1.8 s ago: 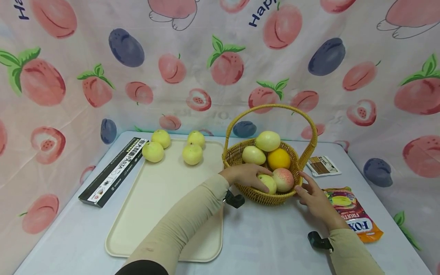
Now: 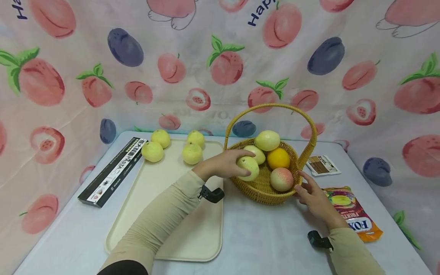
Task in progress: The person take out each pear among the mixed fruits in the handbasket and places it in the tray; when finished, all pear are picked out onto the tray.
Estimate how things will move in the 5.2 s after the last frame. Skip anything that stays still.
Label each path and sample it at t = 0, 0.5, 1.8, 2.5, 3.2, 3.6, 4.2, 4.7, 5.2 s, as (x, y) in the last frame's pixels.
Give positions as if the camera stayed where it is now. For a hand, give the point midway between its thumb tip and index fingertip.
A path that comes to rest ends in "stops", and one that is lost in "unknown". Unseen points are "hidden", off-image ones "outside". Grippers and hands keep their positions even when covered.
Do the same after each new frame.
yellow-green pear: (247, 169) (241, 169) (243, 169) (225, 169) (203, 172) (189, 173) (162, 176) (148, 177) (143, 176)
left hand: (254, 164) (250, 165) (248, 166) (229, 165) (206, 169) (192, 170) (166, 172) (151, 172) (146, 172)

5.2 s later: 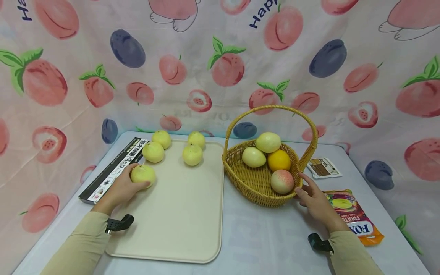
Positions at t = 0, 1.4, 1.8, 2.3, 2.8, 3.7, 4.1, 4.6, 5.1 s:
yellow-green pear: (143, 176) (146, 169) stops
left hand: (146, 172) (149, 164) (149, 163) (149, 162) (150, 152) (183, 155) (204, 162) (232, 166) (255, 163)

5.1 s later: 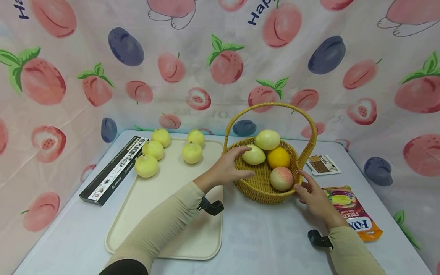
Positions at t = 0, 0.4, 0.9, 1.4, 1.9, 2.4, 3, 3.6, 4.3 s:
yellow-green pear: (267, 140) (267, 140) (268, 139) (268, 140) (268, 140) (268, 141) (266, 143) (265, 147) (264, 156)
left hand: (254, 160) (265, 151) (269, 145) (269, 141) (269, 141) (270, 141) (268, 142) (269, 145) (269, 151)

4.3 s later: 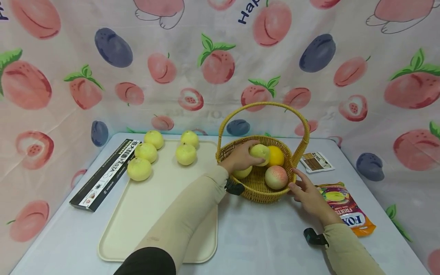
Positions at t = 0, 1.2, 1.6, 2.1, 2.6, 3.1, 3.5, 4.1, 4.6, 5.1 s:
yellow-green pear: (258, 155) (248, 157) (236, 162) (214, 167) (199, 171) (187, 173) (183, 176) (181, 175) stops
left hand: (263, 150) (251, 153) (238, 157) (216, 163) (200, 165) (189, 167) (184, 169) (182, 168) stops

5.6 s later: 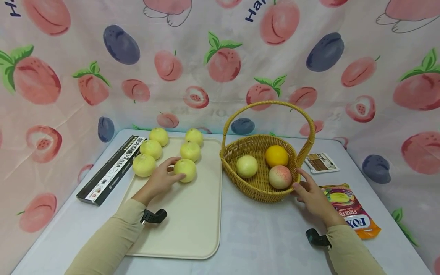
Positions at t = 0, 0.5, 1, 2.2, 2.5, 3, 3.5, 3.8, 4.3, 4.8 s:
left hand: (184, 166) (186, 164) (185, 163) (224, 161) (239, 161) (251, 158) (251, 158) (254, 161) (258, 162) (259, 166)

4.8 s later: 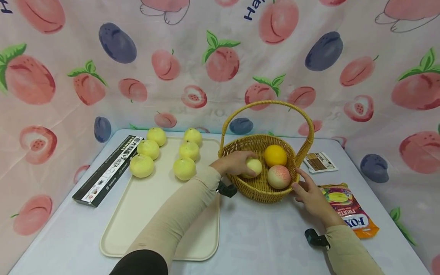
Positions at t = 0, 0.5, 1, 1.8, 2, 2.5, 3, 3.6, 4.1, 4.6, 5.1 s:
yellow-green pear: (252, 167) (254, 168) (256, 167) (253, 157) (250, 156) (241, 161) (216, 165) (188, 164) (168, 163) (159, 163) (160, 167)
left hand: (258, 166) (258, 166) (260, 164) (255, 155) (254, 153) (242, 157) (218, 161) (191, 159) (171, 157) (162, 158) (163, 161)

